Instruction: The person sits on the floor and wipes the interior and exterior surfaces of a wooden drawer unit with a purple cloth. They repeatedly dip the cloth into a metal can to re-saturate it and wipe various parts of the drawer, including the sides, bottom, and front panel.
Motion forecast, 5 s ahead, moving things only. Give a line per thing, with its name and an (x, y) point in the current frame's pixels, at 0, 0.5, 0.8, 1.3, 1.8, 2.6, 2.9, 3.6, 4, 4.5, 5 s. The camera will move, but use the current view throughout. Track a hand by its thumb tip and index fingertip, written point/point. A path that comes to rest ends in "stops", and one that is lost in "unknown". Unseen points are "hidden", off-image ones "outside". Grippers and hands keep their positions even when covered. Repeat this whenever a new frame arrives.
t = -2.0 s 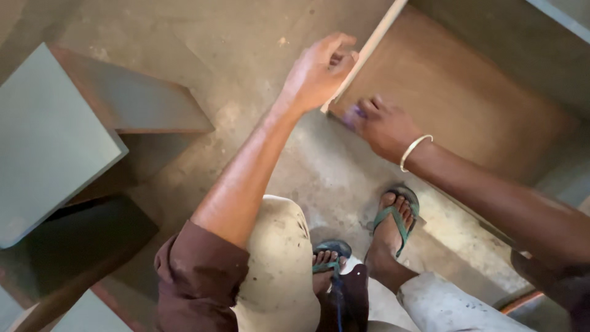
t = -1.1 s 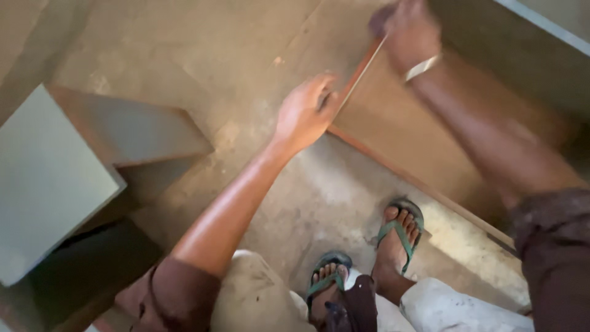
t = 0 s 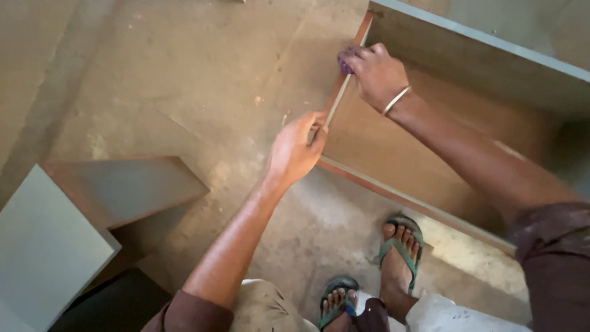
wooden drawer: (456, 129) (456, 129) (456, 129) (456, 129) (456, 129) (496, 118) (486, 114) (561, 153) outside outside outside
purple cloth: (347, 62) (328, 165) (343, 180) (556, 255) outside outside outside outside outside outside outside
left hand: (322, 130)/(325, 115) (315, 111)/(314, 98) (365, 105)/(368, 92) (577, 146)/(580, 129) outside outside/(575, 179) outside/(579, 175) outside outside outside outside
right hand: (364, 64)/(347, 43) (339, 179)/(323, 167) (352, 200)/(340, 186) (561, 278)/(556, 256) outside outside outside outside outside outside outside

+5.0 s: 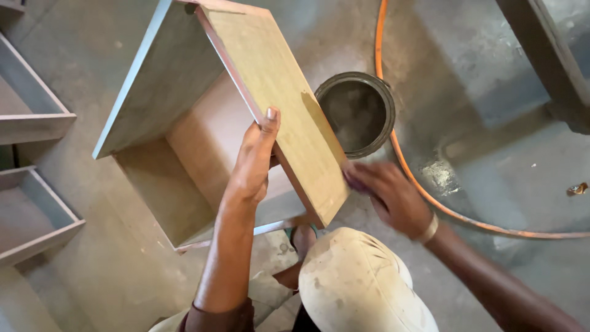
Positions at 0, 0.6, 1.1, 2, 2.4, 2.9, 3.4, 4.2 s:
wooden drawer: (230, 129) (222, 135) (221, 151) (224, 154) (232, 148) (225, 138) (229, 132) (233, 137)
purple cloth: (355, 177) (270, 23) (254, 42) (232, 21) (341, 225) (278, 116) (307, 102) (334, 143)
left hand: (270, 110)/(288, 112) (264, 124)/(275, 113) (254, 131)/(273, 129) (218, 132)/(266, 123) (216, 130)/(274, 118) (226, 120)/(278, 111) (239, 113)/(275, 102) (251, 112)/(287, 110)
right hand: (368, 190)/(349, 165) (283, 30)/(268, 9) (266, 43)/(248, 29) (241, 28)/(223, 4) (354, 240)/(333, 229) (301, 140)/(277, 111) (329, 116)/(303, 88) (356, 154)/(338, 139)

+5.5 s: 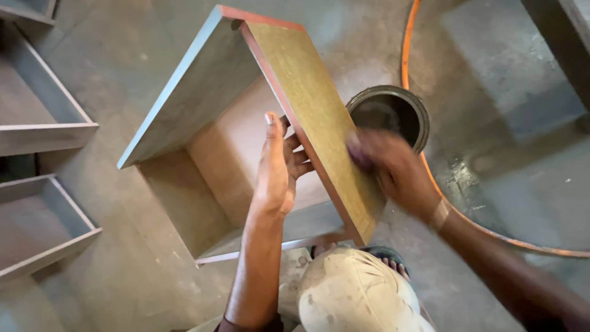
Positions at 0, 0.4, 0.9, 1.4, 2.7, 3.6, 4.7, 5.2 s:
wooden drawer: (254, 143) (251, 135) (254, 148) (259, 149) (230, 158) (238, 142) (168, 222) (179, 219)
purple cloth: (360, 149) (319, 57) (396, 129) hidden hidden (401, 123) (248, 131) (241, 109)
left hand: (267, 118)/(304, 110) (265, 114)/(302, 101) (279, 114)/(314, 111) (209, 216)/(201, 204) (158, 213)/(159, 212) (170, 203)/(174, 199) (143, 317)/(147, 312) (159, 331)/outside
right hand: (380, 163)/(358, 143) (348, 74)/(323, 51) (421, 152)/(407, 125) (385, 134)/(382, 125) (371, 121)/(377, 113) (414, 99)/(398, 104) (237, 112)/(242, 124) (225, 86)/(221, 101)

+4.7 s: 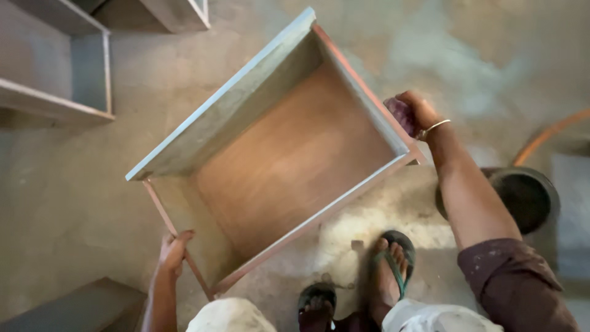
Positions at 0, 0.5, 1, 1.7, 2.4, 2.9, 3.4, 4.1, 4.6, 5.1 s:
wooden drawer: (272, 157) (263, 162) (327, 104) (398, 89) (482, 103) (505, 131) (511, 138) (548, 140) (545, 145) (556, 145)
purple cloth: (400, 114) (423, 90) (444, 198) (493, 236) (566, 261) (521, 267) (498, 262) (501, 253) (511, 260) (505, 270)
left hand: (190, 230)/(192, 228) (199, 251)/(193, 252) (323, 189)/(316, 190) (367, 182)/(362, 181) (477, 148)/(448, 138) (545, 191)/(520, 177) (565, 193)/(538, 180) outside/(560, 176) outside/(560, 171) outside/(574, 170)
right hand: (403, 92)/(398, 106) (422, 62)/(411, 74) (449, 205)/(437, 184) (495, 250)/(495, 217) (569, 272)/(581, 242) (528, 275)/(528, 244) (493, 273)/(520, 252) (487, 269)/(508, 250) (500, 264)/(523, 252) (500, 274)/(518, 260)

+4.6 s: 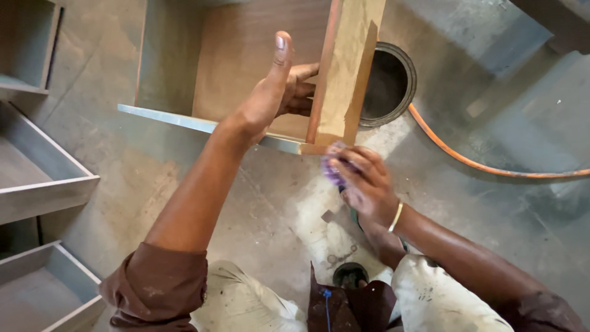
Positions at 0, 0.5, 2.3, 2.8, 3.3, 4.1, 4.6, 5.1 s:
wooden drawer: (258, 69) (255, 67) (253, 63) (259, 60) (255, 65) (259, 63) (255, 54) (258, 59)
purple cloth: (334, 165) (370, 162) (344, 57) (319, 167) (330, 134) (346, 87) (354, 40) outside
left hand: (276, 36)/(318, 64) (281, 36)/(319, 58) (311, 72)/(329, 60) (268, 48)/(316, 64) (299, 65)/(323, 68) (307, 55)/(336, 66) (306, 57)/(334, 69) (280, 32)/(322, 57)
right hand: (338, 171)/(327, 157) (372, 168)/(369, 148) (361, 70)/(350, 52) (319, 164)/(314, 155) outside (356, 99)/(349, 78) outside outside

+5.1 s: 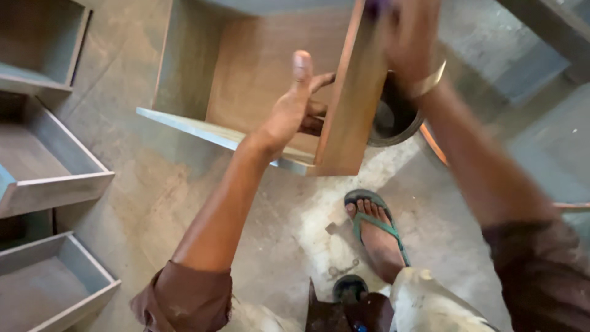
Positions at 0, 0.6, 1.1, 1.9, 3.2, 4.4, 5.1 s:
wooden drawer: (272, 78) (270, 79) (265, 81) (225, 124) (188, 142) (262, 117) (272, 125)
purple cloth: (375, 9) (342, 186) (404, 161) (397, 122) (371, 85) (428, 111) (344, 203)
left hand: (296, 58)/(333, 77) (300, 48)/(332, 77) (241, 147)/(250, 141) (145, 207)/(148, 200) (251, 164)/(230, 147) (287, 84)/(284, 77) (288, 70)/(289, 68)
right hand: (384, 5)/outside (343, 196)/(339, 184) (418, 161)/(412, 151) (405, 127)/(401, 108) (369, 91)/(370, 80) (438, 93)/(420, 89) (360, 214)/(340, 201)

